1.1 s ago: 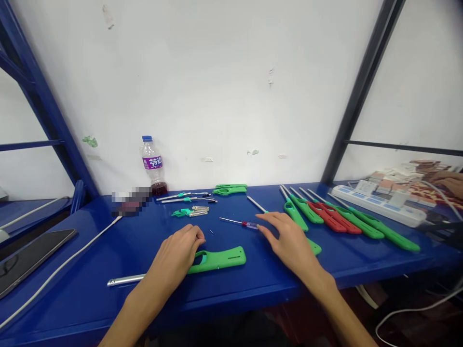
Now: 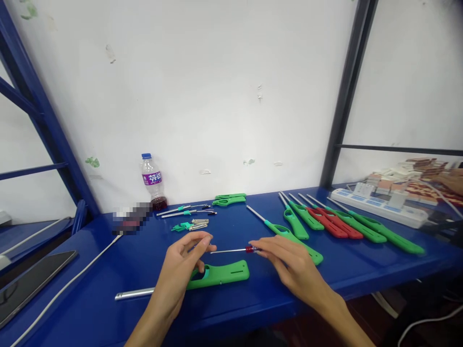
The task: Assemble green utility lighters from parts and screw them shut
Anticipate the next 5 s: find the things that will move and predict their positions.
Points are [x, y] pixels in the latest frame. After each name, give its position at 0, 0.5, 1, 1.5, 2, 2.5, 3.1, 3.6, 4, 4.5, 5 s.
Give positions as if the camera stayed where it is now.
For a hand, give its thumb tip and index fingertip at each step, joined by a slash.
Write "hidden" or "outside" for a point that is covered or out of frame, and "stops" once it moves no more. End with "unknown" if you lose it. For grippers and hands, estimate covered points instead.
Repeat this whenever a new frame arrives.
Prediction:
green utility lighter: [199, 279] [199, 279] [199, 279] [199, 279] [199, 279] [199, 279] [207, 276] [210, 276] [205, 277] [203, 278] [201, 278]
small red-handled screwdriver: [242, 250] [242, 245] [245, 245] [248, 245] [254, 246] [255, 238] [255, 232] [260, 242] [253, 236] [249, 238] [245, 243]
tiny metal screw: [211, 253] [214, 240] [216, 239] [218, 242] [221, 249] [232, 257] [240, 261] hidden hidden hidden hidden
left hand: [213, 235]/[209, 237] [212, 239]/[211, 236] [215, 235]/[212, 235] [219, 235]/[216, 239] [220, 249]/[224, 255] [234, 255]/[234, 262] [249, 260]/[243, 265] [239, 262]/[243, 270] [241, 256]/[245, 259] [239, 259]/[244, 267] [238, 257]/[243, 266]
right hand: [264, 251]/[250, 243] [262, 253]/[251, 244] [264, 251]/[252, 244] [269, 250]/[257, 244] [276, 245]/[267, 241] [266, 219]/[268, 215] [251, 211]/[252, 206] [258, 222]/[256, 228] [248, 218]/[244, 225] [245, 218]/[238, 225] [236, 226]/[230, 231]

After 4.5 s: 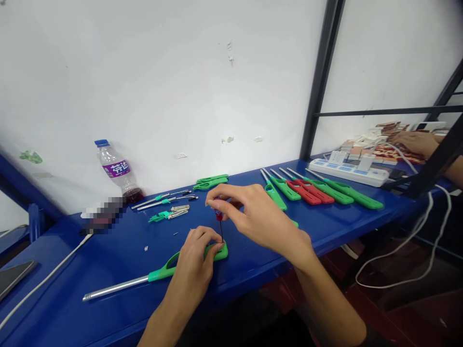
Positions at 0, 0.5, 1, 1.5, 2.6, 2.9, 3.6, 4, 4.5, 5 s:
small red-handled screwdriver: [220, 221] [216, 226] [219, 226] [213, 231] [214, 230] [211, 230] [214, 233] stops
right hand: [213, 201]/[207, 209] [204, 210]/[199, 217] [198, 209]/[217, 218] [203, 197]/[200, 220] [203, 228]/[223, 213] [204, 210]/[196, 220] [205, 214]/[207, 227] [205, 216]/[200, 227] [209, 210]/[197, 226] [207, 207]/[204, 214]

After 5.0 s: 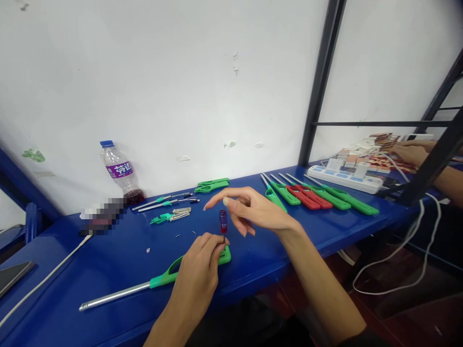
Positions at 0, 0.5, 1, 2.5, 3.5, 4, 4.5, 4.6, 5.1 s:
green utility lighter: [179, 272] [180, 271] [180, 271] [180, 271] [180, 271] [177, 265] [161, 243] [165, 238] [164, 241]
small red-handled screwdriver: [224, 231] [223, 231] [227, 227] [225, 226] [228, 207] [219, 218] hidden hidden hidden
left hand: [220, 242]/[228, 249] [220, 242]/[229, 250] [220, 242]/[231, 246] [221, 242]/[231, 250] [197, 268]/[206, 251] [188, 263]/[201, 252] [149, 237]/[167, 224] [144, 237]/[156, 229] [154, 228]/[163, 228]
right hand: [217, 209]/[212, 215] [216, 207]/[212, 215] [211, 217]/[224, 217] [211, 216]/[228, 208] [221, 185]/[231, 196] [225, 216]/[227, 212] [190, 254]/[187, 232] [193, 241]/[187, 223] [209, 259]/[165, 214]

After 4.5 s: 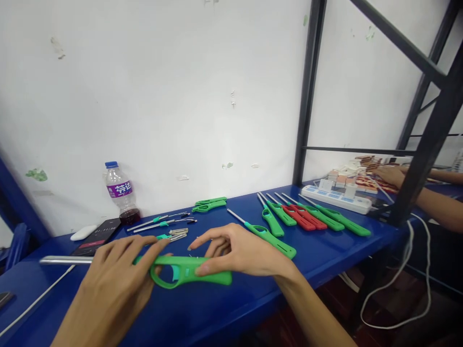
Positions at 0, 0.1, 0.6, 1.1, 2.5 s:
green utility lighter: [163, 267] [166, 262] [167, 264] [241, 209] [257, 244]
left hand: [149, 261]/[167, 246] [144, 260]/[155, 252] [155, 251]/[163, 251] [139, 243]/[147, 231] [160, 251]/[170, 237]
right hand: [192, 278]/[188, 255] [195, 264]/[188, 245] [211, 282]/[169, 237] [259, 240]/[236, 200] [255, 220]/[254, 210]

